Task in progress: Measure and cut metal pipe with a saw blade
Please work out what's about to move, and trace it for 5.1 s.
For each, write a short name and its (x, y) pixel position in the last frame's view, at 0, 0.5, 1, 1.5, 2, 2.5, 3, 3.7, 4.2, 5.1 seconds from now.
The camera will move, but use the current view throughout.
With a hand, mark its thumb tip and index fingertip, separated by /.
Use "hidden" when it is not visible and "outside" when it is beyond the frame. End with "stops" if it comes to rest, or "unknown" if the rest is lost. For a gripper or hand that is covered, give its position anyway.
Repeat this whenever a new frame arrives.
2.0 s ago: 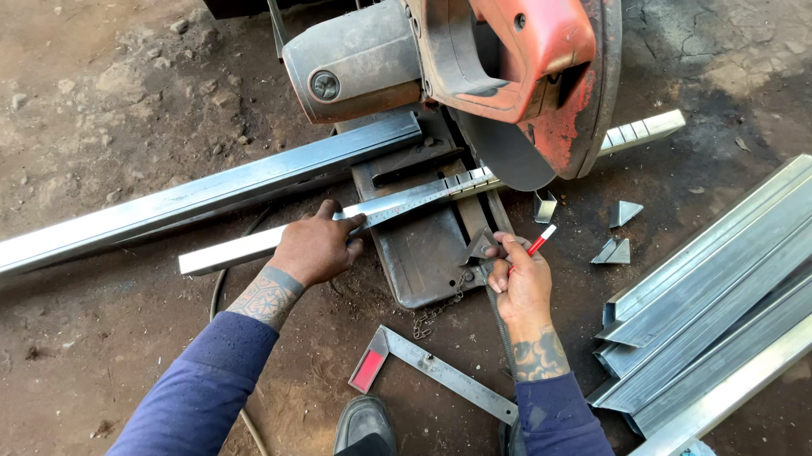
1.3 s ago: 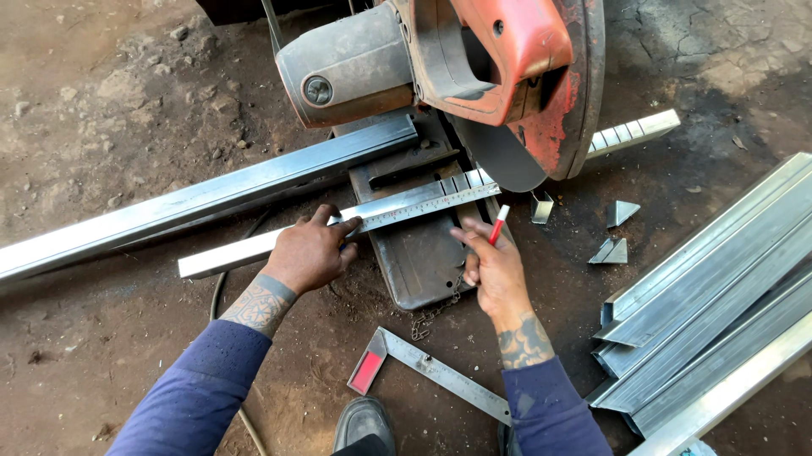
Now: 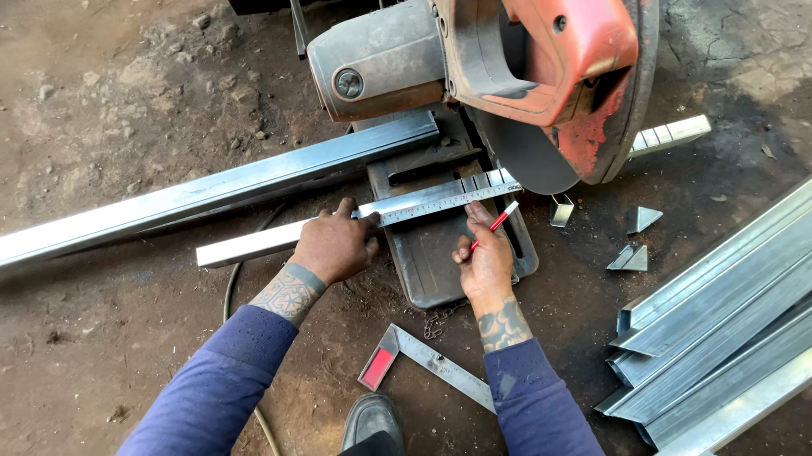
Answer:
red marker with white end: (496, 224) (495, 222) (489, 221) (523, 243) (485, 212) (482, 210) (484, 208) (481, 209) (473, 213) (468, 207)
right hand: (469, 221)/(473, 202) (468, 220)/(476, 203) (468, 220)/(474, 203) (537, 224)/(497, 232) (473, 208)/(472, 201) (472, 209)/(469, 203) (476, 206)/(472, 199) (473, 208)/(468, 202) (462, 211)/(458, 204) (458, 209)/(453, 203)

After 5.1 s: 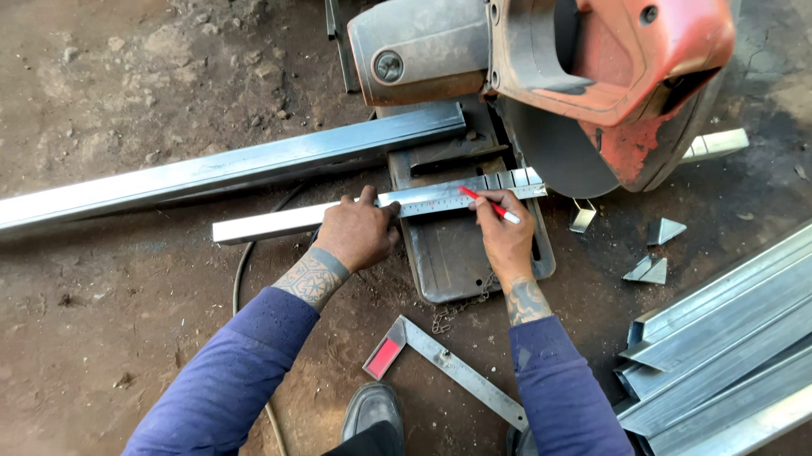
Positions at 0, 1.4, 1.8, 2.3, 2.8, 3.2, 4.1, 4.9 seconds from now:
red marker with white end: (490, 204) (478, 204) (471, 214) (463, 212) (458, 206) (492, 235) (471, 236) (462, 241)
tape measure: (453, 203) (450, 203) (450, 204) (447, 204) (444, 206) (447, 208) (420, 209) (396, 211)
left hand: (394, 233)/(391, 212) (395, 235)/(392, 211) (395, 235)/(393, 211) (394, 234)/(393, 210) (392, 233)/(392, 209) (393, 237)/(387, 215) (349, 239)/(358, 218) (327, 241)/(334, 219)
right hand: (479, 205)/(475, 199) (464, 205)/(462, 200) (459, 211)/(458, 205) (450, 210)/(449, 204) (447, 204)/(446, 197) (483, 227)/(481, 221) (484, 213)/(470, 208) (461, 211)/(453, 201)

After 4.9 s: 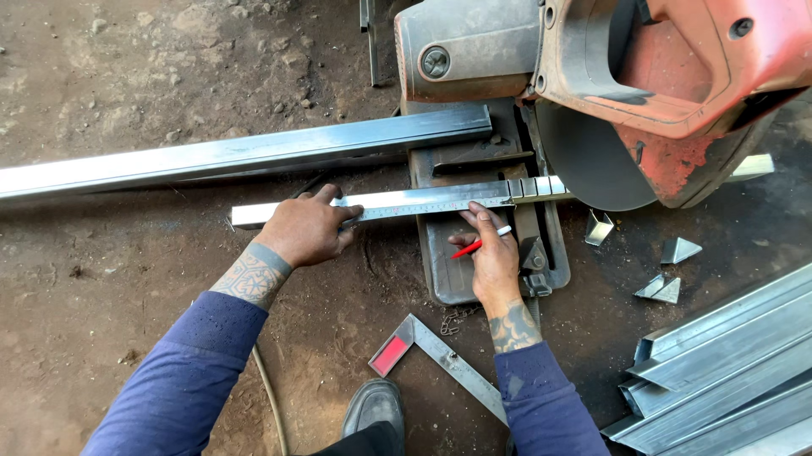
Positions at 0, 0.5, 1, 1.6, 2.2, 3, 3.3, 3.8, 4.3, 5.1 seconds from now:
red marker with white end: (481, 243) (480, 243) (478, 243) (483, 248) (490, 206) (479, 199) (481, 194) (478, 198) (474, 197) (463, 197)
right hand: (482, 213)/(474, 202) (479, 214)/(473, 201) (477, 214)/(473, 203) (486, 218)/(474, 210) (471, 197)/(473, 193) (460, 199)/(456, 193) (462, 191)/(457, 184) (460, 200)/(455, 193) (458, 200)/(453, 193) (449, 196)/(444, 190)

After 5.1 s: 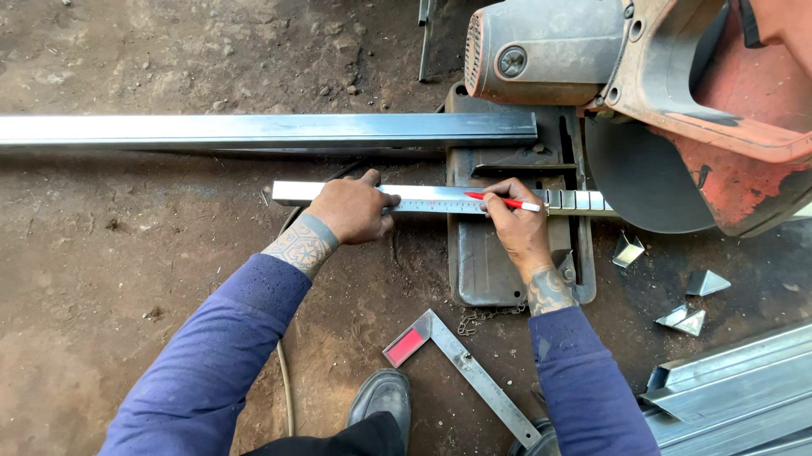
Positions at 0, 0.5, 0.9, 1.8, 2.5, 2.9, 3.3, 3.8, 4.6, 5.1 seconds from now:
red marker with white end: (502, 200) (498, 204) (497, 203) (484, 204) (481, 200) (469, 204) (466, 203) (486, 204) (494, 237) (451, 242)
tape measure: (453, 206) (452, 208) (452, 207) (449, 207) (448, 207) (443, 208) (441, 207) (450, 209) (444, 211) (399, 213)
left hand: (388, 220)/(391, 202) (388, 220)/(389, 205) (389, 222)/(388, 206) (389, 221)/(388, 205) (388, 221)/(387, 206) (391, 222)/(388, 205) (392, 222)/(389, 205) (391, 221)/(387, 205) (370, 230)/(379, 210) (327, 229)/(336, 208)
right hand: (489, 198)/(485, 192) (485, 205)/(480, 198) (482, 204)/(479, 197) (468, 204)/(466, 197) (468, 203)/(464, 196) (456, 205)/(453, 198) (452, 205)/(450, 198) (474, 191)/(466, 198) (491, 211)/(481, 221) (441, 215)/(432, 225)

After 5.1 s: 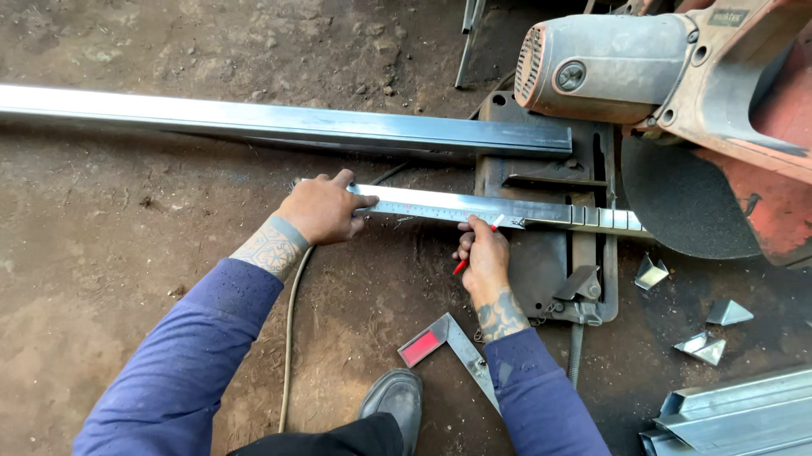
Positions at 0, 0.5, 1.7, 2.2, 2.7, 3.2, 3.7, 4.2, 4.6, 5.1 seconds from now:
red marker with white end: (477, 246) (478, 245) (495, 245) (509, 202) (481, 197) (478, 196) (470, 198) (464, 198) (464, 198) (453, 194)
right hand: (470, 218)/(459, 226) (473, 215)/(457, 225) (486, 214)/(475, 226) (530, 179)/(488, 190) (467, 201)/(460, 193) (465, 198)/(459, 192) (454, 198)/(451, 194) (449, 200)/(446, 194) (450, 197)/(447, 191) (437, 193)/(435, 187)

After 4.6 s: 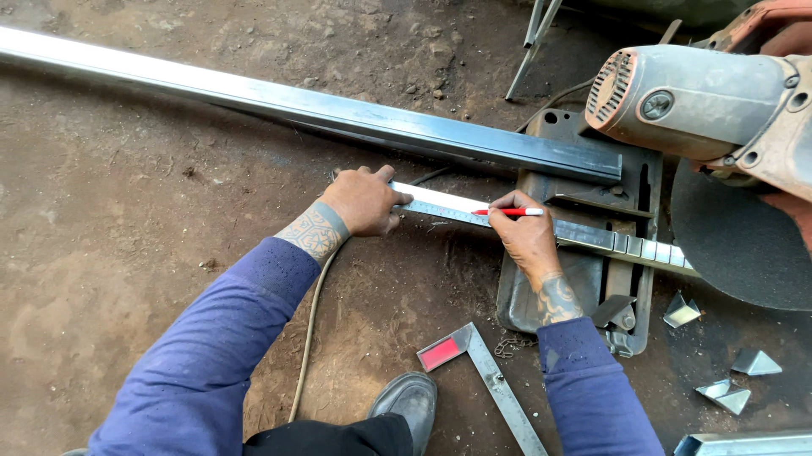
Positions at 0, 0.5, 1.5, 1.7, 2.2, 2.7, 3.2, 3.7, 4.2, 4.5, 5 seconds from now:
notched square metal tube: (600, 239) (600, 239) (600, 239) (600, 239) (600, 239) (600, 239) (600, 239) (596, 237) (591, 237) (593, 248) (618, 259)
red marker with white end: (507, 212) (497, 206) (485, 204) (478, 205) (480, 200) (499, 247) (507, 261) (478, 250) (463, 246) (464, 274) (492, 308)
tape measure: (464, 217) (458, 215) (453, 213) (450, 213) (453, 213) (460, 217) (464, 206) (460, 202) (426, 282) (436, 291) (489, 264)
left hand: (395, 218)/(402, 200) (396, 218)/(400, 200) (395, 218)/(399, 200) (396, 218)/(400, 200) (396, 218)/(400, 201) (396, 221)/(399, 202) (397, 211)/(404, 195) (383, 204)/(394, 190) (337, 297)/(349, 270) (345, 314)/(361, 284) (409, 285)/(419, 260)
right hand: (494, 209)/(491, 203) (482, 203)/(479, 197) (468, 201)/(466, 195) (462, 204)/(461, 196) (464, 199)/(462, 191) (492, 221)/(476, 237) (488, 237)/(486, 242) (469, 216)/(465, 226) (459, 206)/(456, 216) (459, 235)/(453, 243) (474, 288)/(474, 279)

